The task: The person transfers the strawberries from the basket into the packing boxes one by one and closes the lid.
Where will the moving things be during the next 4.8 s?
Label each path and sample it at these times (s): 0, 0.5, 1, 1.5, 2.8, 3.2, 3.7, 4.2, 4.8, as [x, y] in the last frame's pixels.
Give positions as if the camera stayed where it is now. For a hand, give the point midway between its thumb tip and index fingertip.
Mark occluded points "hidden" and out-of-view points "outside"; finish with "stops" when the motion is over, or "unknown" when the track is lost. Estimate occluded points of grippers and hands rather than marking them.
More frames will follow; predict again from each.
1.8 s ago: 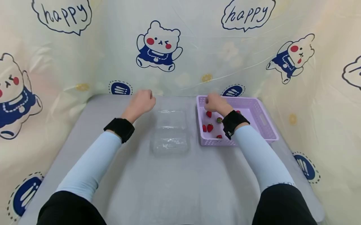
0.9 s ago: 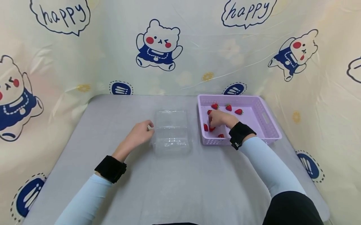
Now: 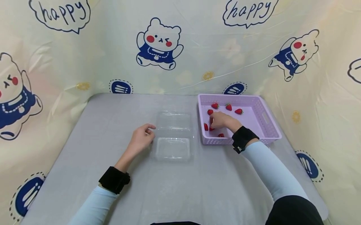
red strawberry: [212, 129] [211, 128] [211, 125] [207, 122] [180, 127] [172, 132] [167, 137] [165, 139] [163, 139]
right hand: [205, 126] [205, 126] [205, 123] [202, 120] [174, 127] [167, 133] [162, 138] [159, 140] [159, 140]

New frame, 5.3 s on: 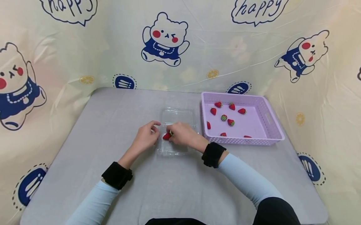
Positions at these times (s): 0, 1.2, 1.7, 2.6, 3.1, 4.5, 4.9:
right hand: [163, 138] [164, 137] [163, 137] [164, 136] [164, 135] [167, 128] [176, 122]

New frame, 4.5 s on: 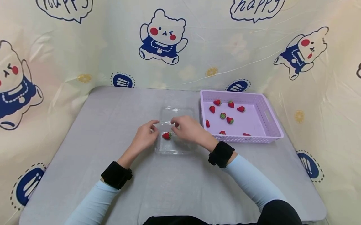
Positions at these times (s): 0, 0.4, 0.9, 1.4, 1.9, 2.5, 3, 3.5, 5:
red strawberry: [208, 123] [208, 123] [208, 123] [208, 123] [208, 123] [208, 120] [208, 117] [206, 115] [178, 133]
left hand: [152, 127] [151, 126] [150, 120] [154, 120] [154, 120] [153, 120] [153, 120] [153, 125] [151, 130]
right hand: [166, 127] [174, 121] [191, 115] [203, 118] [202, 122] [201, 123] [203, 120] [201, 117] [172, 135]

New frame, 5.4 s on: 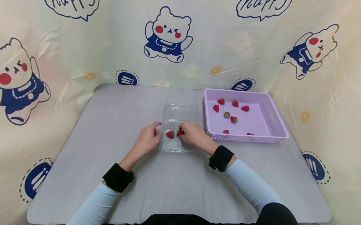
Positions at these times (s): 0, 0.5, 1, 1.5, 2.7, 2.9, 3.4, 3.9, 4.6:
right hand: [175, 135] [174, 135] [174, 135] [175, 134] [199, 115] [207, 118] [218, 126] [221, 129] [218, 131]

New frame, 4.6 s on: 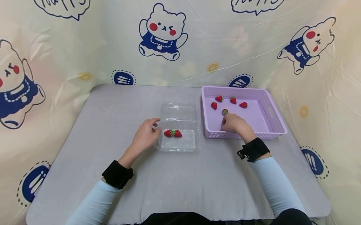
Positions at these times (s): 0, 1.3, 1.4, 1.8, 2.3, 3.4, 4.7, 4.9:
red strawberry: [224, 123] [215, 113] [213, 113] [206, 115] [196, 120] [185, 129] [184, 132] [184, 132]
right hand: [216, 128] [207, 116] [205, 116] [198, 118] [187, 123] [179, 132] stops

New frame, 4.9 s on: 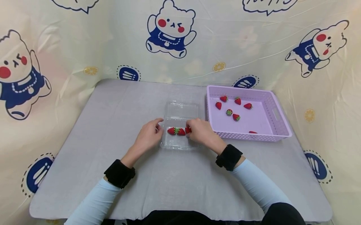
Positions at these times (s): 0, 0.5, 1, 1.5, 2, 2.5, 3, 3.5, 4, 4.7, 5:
right hand: [182, 133] [182, 131] [183, 126] [195, 119] [206, 116] [219, 117] [234, 122] [243, 127] [247, 129] stops

